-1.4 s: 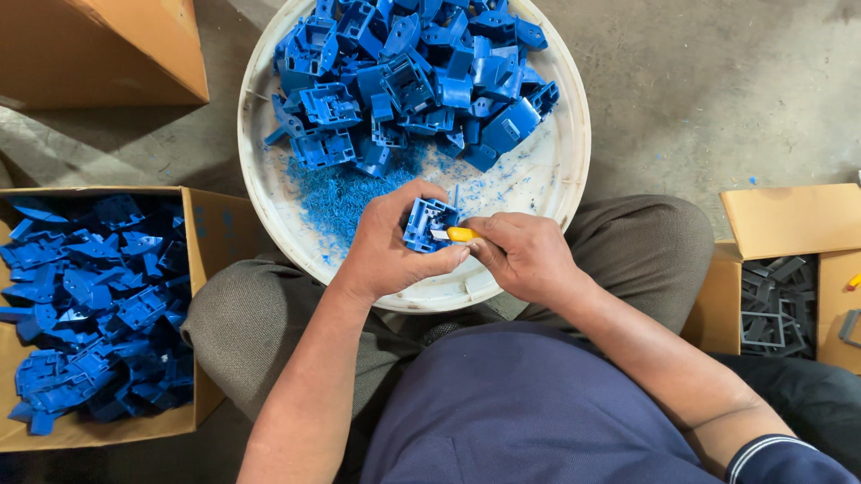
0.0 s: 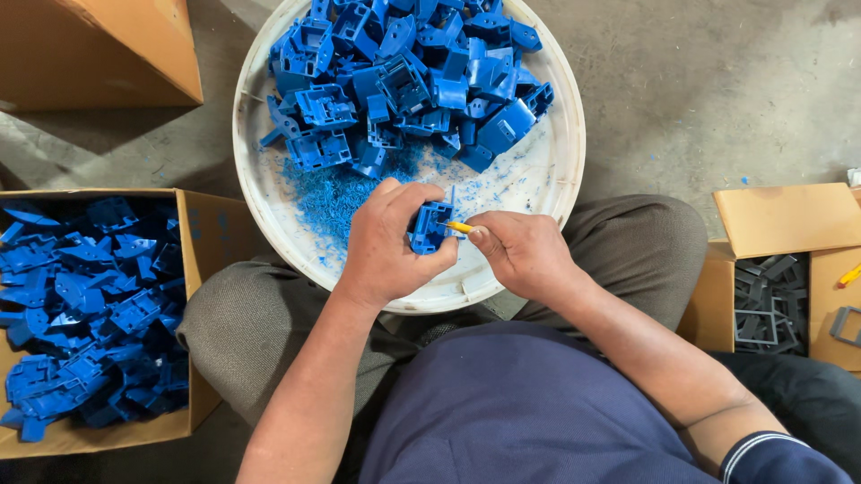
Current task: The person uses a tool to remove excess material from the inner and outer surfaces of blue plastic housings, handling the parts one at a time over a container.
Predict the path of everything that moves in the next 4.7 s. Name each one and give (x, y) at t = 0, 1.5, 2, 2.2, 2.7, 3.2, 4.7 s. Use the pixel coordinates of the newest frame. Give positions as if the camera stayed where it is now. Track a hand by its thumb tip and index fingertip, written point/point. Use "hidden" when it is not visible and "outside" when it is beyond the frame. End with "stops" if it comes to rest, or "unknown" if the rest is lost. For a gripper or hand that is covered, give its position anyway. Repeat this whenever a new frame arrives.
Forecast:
yellow utility knife: (465, 229) (457, 210) (460, 210) (469, 214) (472, 228) (468, 228) (465, 240)
left hand: (450, 239)/(440, 200) (480, 223)/(434, 197) (477, 230)/(436, 201) (475, 245)/(434, 201) (472, 253)/(443, 214) (469, 251)/(442, 209) (459, 259)/(446, 218)
right hand: (469, 231)/(467, 228) (470, 219)/(451, 206) (470, 213)/(460, 211) (476, 217)/(468, 214) (477, 232)/(472, 221) (475, 237)/(471, 216) (470, 245)/(478, 247)

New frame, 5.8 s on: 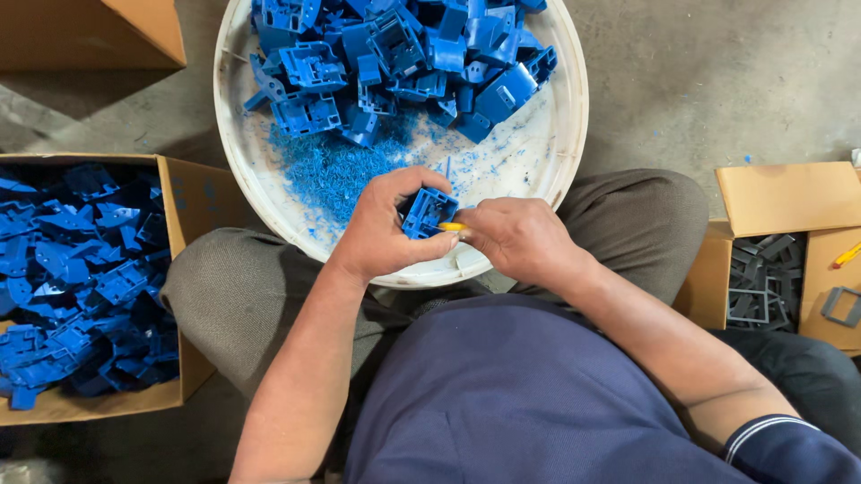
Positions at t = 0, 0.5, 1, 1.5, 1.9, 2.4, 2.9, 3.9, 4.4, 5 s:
yellow utility knife: (455, 227) (463, 219) (472, 215) (466, 222) (462, 222) (463, 225) (462, 225) (509, 156) (475, 173) (469, 184)
blue plastic housing: (428, 214) (427, 208) (428, 205) (434, 213) (432, 214) (430, 216) (431, 218) (454, 180) (428, 183) (420, 196)
left hand: (452, 241)/(445, 198) (455, 246)/(443, 196) (465, 251)/(443, 186) (458, 252)/(454, 199) (459, 252)/(456, 203) (456, 254)/(452, 205) (457, 253)/(452, 204) (469, 206)/(445, 171) (454, 200)/(424, 160) (424, 204)/(417, 172)
right hand: (465, 238)/(461, 219) (469, 228)/(461, 217) (478, 221)/(471, 208) (470, 234)/(468, 210) (467, 233)/(469, 210) (468, 238)/(468, 217) (468, 236)/(468, 214) (483, 169)/(485, 176) (471, 186)/(457, 184) (469, 189)/(468, 177)

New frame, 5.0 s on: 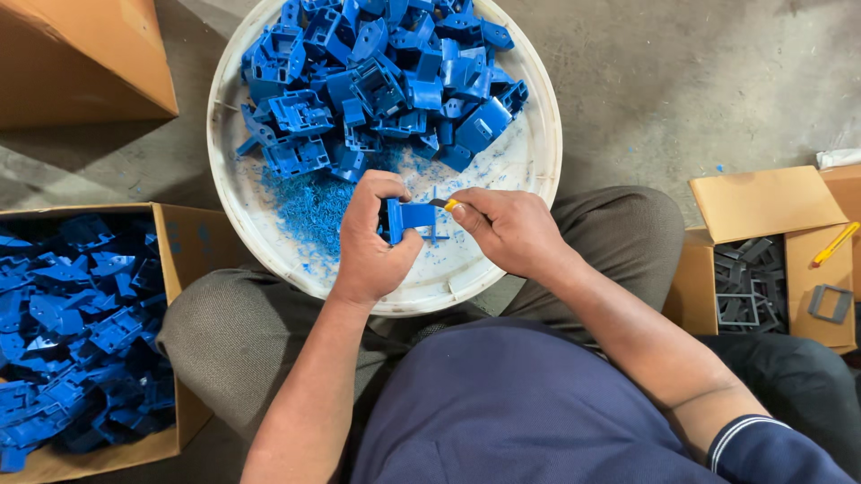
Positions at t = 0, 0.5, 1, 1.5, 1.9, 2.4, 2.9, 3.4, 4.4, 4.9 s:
yellow utility knife: (453, 206) (441, 244) (470, 201) (464, 200) (448, 213) (440, 235) (459, 212) (473, 198) (477, 195) (505, 194)
blue plastic housing: (408, 219) (395, 211) (395, 206) (402, 210) (398, 215) (394, 216) (405, 234) (302, 250) hidden hidden
blue plastic housing: (483, 125) (483, 125) (483, 125) (483, 125) (483, 125) (483, 125) (483, 125) (483, 125) (492, 105) (437, 181)
left hand: (413, 227)/(403, 197) (402, 220)/(390, 189) (415, 221)/(389, 184) (419, 224)/(397, 189) (412, 214)/(396, 196) (402, 209)/(396, 189) (392, 206)/(411, 197) (291, 245)/(298, 221) (498, 130)/(472, 99) (413, 170)/(418, 164)
right hand: (454, 210)/(453, 199) (446, 246)/(441, 237) (447, 223)/(449, 197) (444, 213)/(441, 198) (447, 212)/(445, 205) (447, 234)/(444, 226) (436, 238)/(438, 210) (459, 215)/(453, 195) (478, 210)/(469, 187) (488, 202)/(482, 174)

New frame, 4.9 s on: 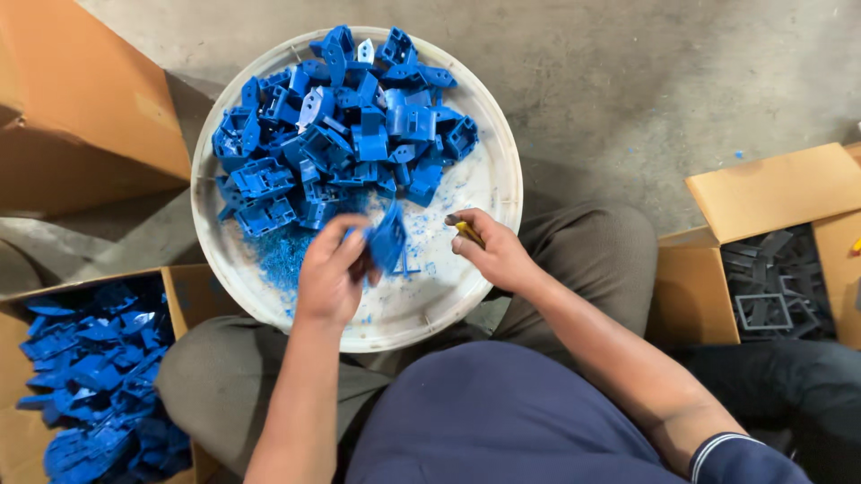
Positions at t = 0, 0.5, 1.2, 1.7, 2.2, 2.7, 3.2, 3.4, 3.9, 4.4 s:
yellow utility knife: (468, 233) (426, 236) (389, 260) (391, 259) (392, 263) (397, 271) (394, 273) (395, 275) (399, 280) (404, 284)
blue plastic housing: (385, 239) (383, 263) (357, 277) (367, 280) stops
left hand: (367, 231)/(374, 224) (377, 255)/(372, 235) (365, 249)/(371, 242) (358, 248)/(349, 235) (364, 252)/(355, 237) (369, 251)/(363, 242) stops
right hand: (452, 243)/(444, 217) (403, 252)/(413, 246) (400, 267)/(387, 256) (368, 314)/(384, 254) (369, 315)/(393, 261) (375, 309)/(402, 274) (370, 311)/(400, 278) (372, 310)/(404, 280) (368, 306)/(407, 285) (376, 300)/(408, 286)

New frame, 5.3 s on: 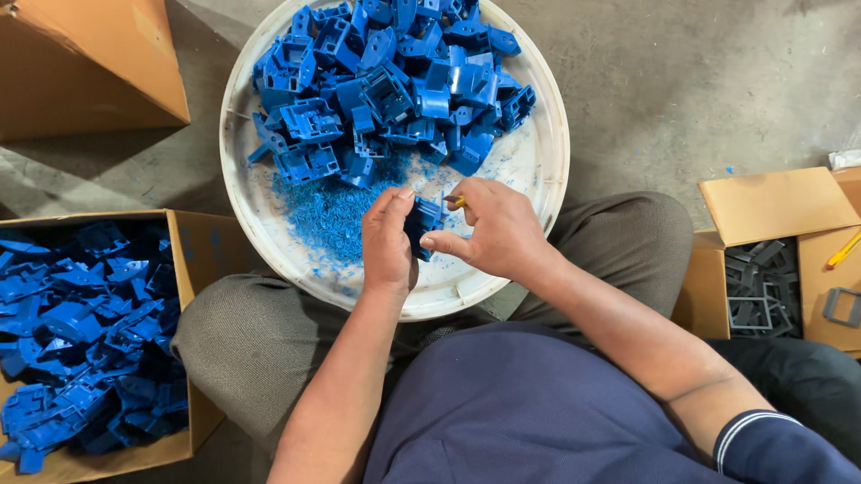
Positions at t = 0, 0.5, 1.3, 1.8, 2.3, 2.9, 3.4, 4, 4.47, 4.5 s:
yellow utility knife: (459, 202) (455, 207) (455, 219) (462, 231) (459, 214) (459, 228) (465, 227) (473, 226) stops
blue plastic housing: (424, 225) (424, 222) (428, 224) (434, 218) (424, 204) (424, 206) (413, 228) stops
left hand: (404, 194)/(413, 203) (403, 194)/(412, 200) (413, 193)/(423, 206) (420, 194)/(424, 203) (417, 214)/(414, 213) (420, 205)/(417, 210) (396, 184)/(397, 208) (405, 186)/(402, 213) stops
right hand: (425, 248)/(455, 203) (420, 261)/(456, 207) (421, 264)/(456, 219) (431, 252)/(471, 243) (426, 236)/(460, 225) (428, 238)/(464, 239) (437, 236)/(431, 229) (434, 240)/(433, 234) (435, 244)/(433, 225) (435, 243)/(432, 224)

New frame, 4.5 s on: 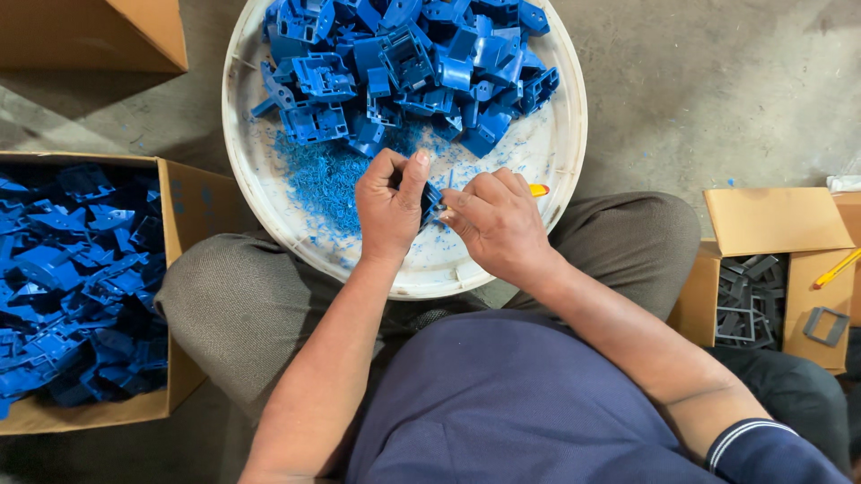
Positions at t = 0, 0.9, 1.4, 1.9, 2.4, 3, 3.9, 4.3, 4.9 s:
yellow utility knife: (490, 202) (478, 198) (471, 195) (467, 194) (462, 204) (486, 218) (489, 217) (490, 216) (464, 198)
left hand: (423, 157)/(412, 186) (419, 153)/(412, 186) (424, 156)/(421, 163) (438, 161)/(429, 180) (438, 163)/(429, 184) (436, 160)/(427, 182) (431, 152)/(425, 180) (429, 153)/(425, 179) (399, 148)/(408, 174)
right hand: (443, 220)/(443, 199) (442, 206)/(443, 192) (449, 210)/(455, 181) (431, 240)/(459, 196) (426, 245)/(456, 200) (429, 244)/(461, 218) (428, 241)/(461, 222) (429, 239)/(464, 222) (427, 230)/(457, 199)

